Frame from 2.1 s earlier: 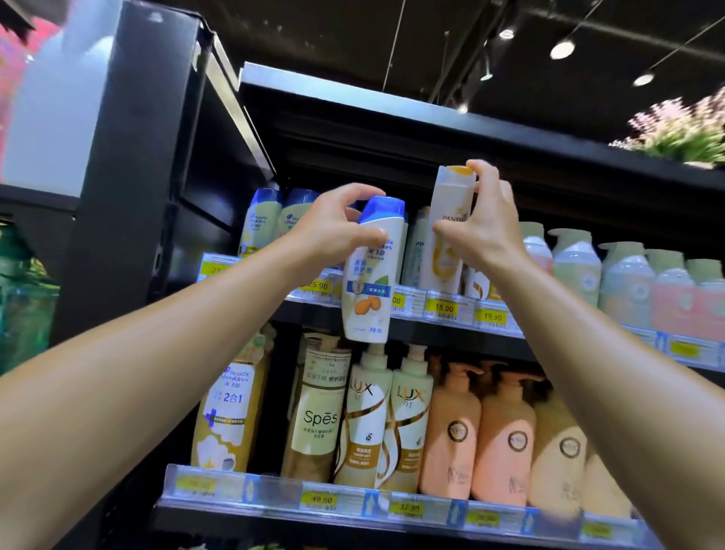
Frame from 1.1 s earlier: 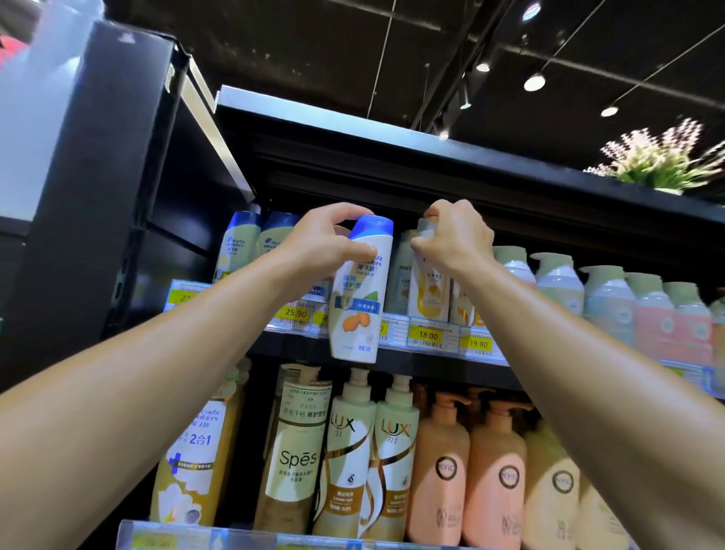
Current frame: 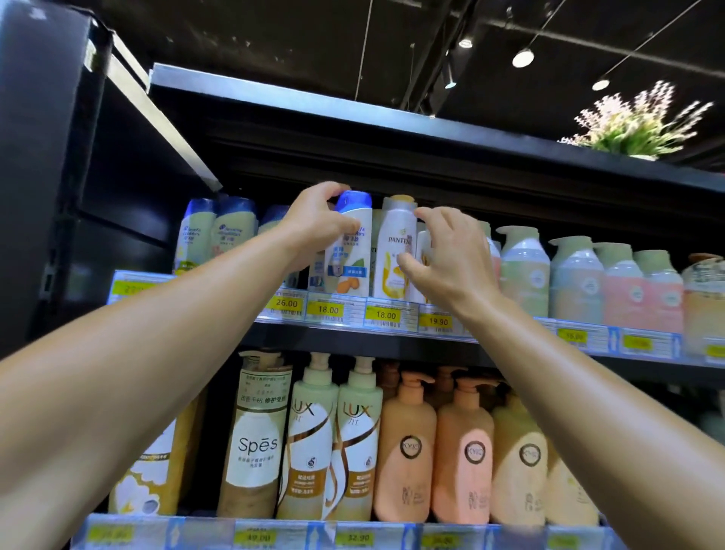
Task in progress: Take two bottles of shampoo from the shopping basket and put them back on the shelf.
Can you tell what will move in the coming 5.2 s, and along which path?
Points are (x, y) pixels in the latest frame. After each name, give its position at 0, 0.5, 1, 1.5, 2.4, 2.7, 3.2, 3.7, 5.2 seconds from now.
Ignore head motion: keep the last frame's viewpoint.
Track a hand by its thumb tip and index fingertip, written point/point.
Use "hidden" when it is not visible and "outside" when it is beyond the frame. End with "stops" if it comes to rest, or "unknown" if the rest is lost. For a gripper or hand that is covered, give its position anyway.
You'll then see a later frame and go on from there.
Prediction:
left hand: (358, 225)/(348, 188) (363, 232)/(349, 193) (353, 314)/(340, 254) outside unknown
right hand: (402, 249)/(417, 210) (413, 268)/(431, 219) (426, 342)/(438, 276) outside unknown

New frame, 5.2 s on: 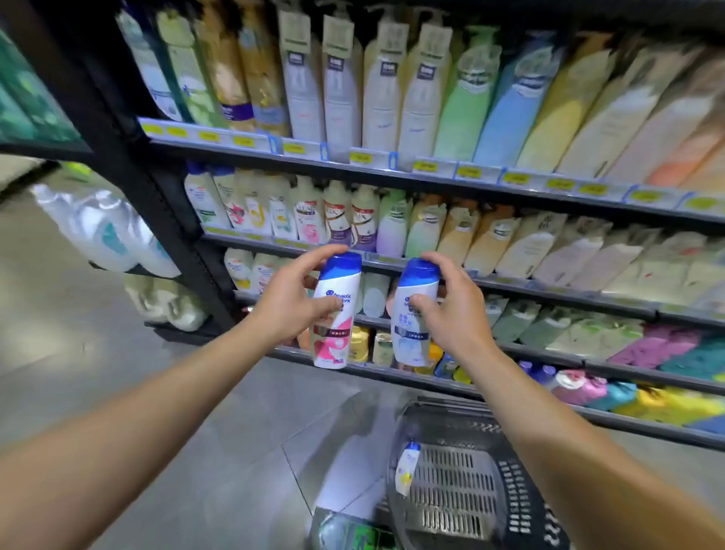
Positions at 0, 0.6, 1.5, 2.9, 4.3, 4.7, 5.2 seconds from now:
white shampoo bottle with blue cap and pink label: (336, 311) outside outside outside outside outside outside
white shampoo bottle with blue cap and blue label: (413, 313) (100, 51) outside outside outside outside outside
left hand: (337, 306)/(347, 250) outside outside outside outside outside outside
right hand: (414, 302)/(418, 258) (70, 6)/outside unknown

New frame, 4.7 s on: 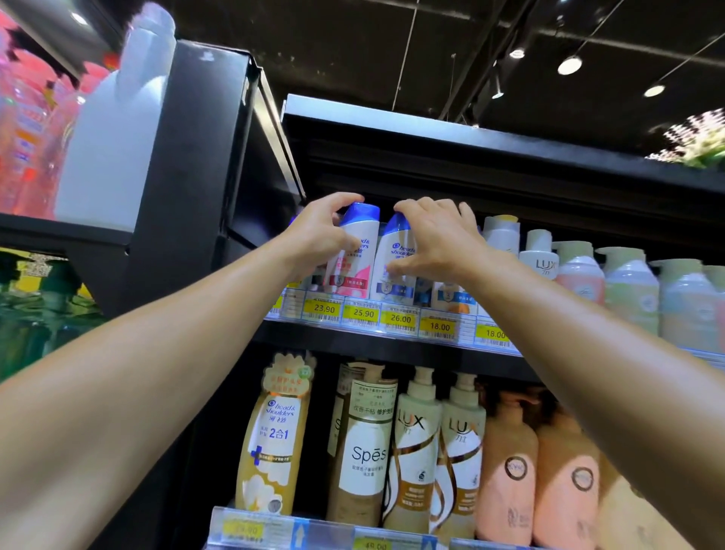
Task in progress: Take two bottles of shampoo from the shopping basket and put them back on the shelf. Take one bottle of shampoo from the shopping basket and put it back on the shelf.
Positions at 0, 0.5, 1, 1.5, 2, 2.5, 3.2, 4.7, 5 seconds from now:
white shampoo bottle with blue cap and pink label: (353, 253) (367, 257) stops
left hand: (358, 245)/(361, 199) (372, 248)/(372, 203) (375, 233)/(368, 186) (407, 367)/(396, 298) outside unknown
right hand: (383, 264)/(396, 200) (393, 263)/(406, 205) (399, 257)/(411, 197) (472, 401)/(474, 319) outside unknown

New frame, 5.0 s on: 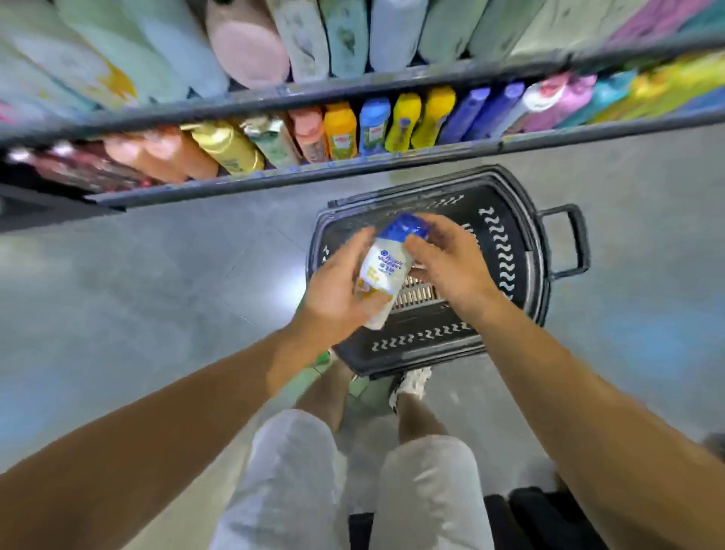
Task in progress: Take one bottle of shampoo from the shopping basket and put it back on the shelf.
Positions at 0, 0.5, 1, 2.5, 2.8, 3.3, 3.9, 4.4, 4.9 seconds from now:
white shampoo bottle with blue cap and yellow label: (387, 270) outside hidden hidden hidden hidden hidden hidden hidden
left hand: (391, 295)/(376, 230) (65, 510)/outside unknown

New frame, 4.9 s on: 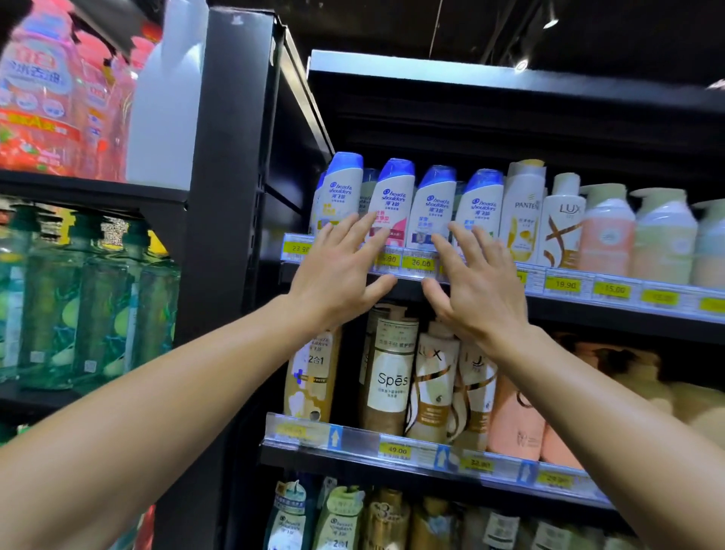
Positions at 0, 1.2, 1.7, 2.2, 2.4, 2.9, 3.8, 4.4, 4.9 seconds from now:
left hand: (392, 274)/(381, 225) (471, 269)/(466, 227) (539, 300)/(527, 246) (560, 301)/(546, 251) (608, 317)/(600, 261) (636, 322)/(622, 263) (524, 449)/(494, 400) (508, 528)/(487, 461) (565, 522)/(537, 450)
right hand: (426, 276)/(441, 236) (526, 281)/(541, 242) (559, 306)/(570, 263) (609, 305)/(624, 263) (654, 318)/(673, 268) (664, 322)/(677, 273) (567, 480)/(562, 416) outside/(588, 485) (615, 531)/(603, 455)

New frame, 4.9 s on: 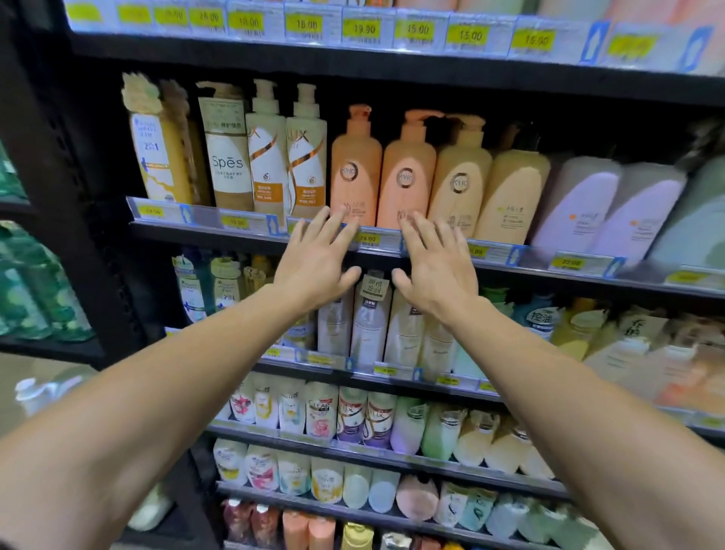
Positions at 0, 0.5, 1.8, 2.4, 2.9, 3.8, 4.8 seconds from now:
left hand: (358, 263)/(352, 214) (358, 259)/(352, 209) (184, 224)/(152, 178) (187, 226)/(152, 181) (239, 239)/(222, 190) outside outside
right hand: (396, 267)/(408, 216) (389, 265)/(404, 216) (225, 239)/(223, 186) (219, 238)/(220, 185) (288, 260)/(293, 206) outside outside

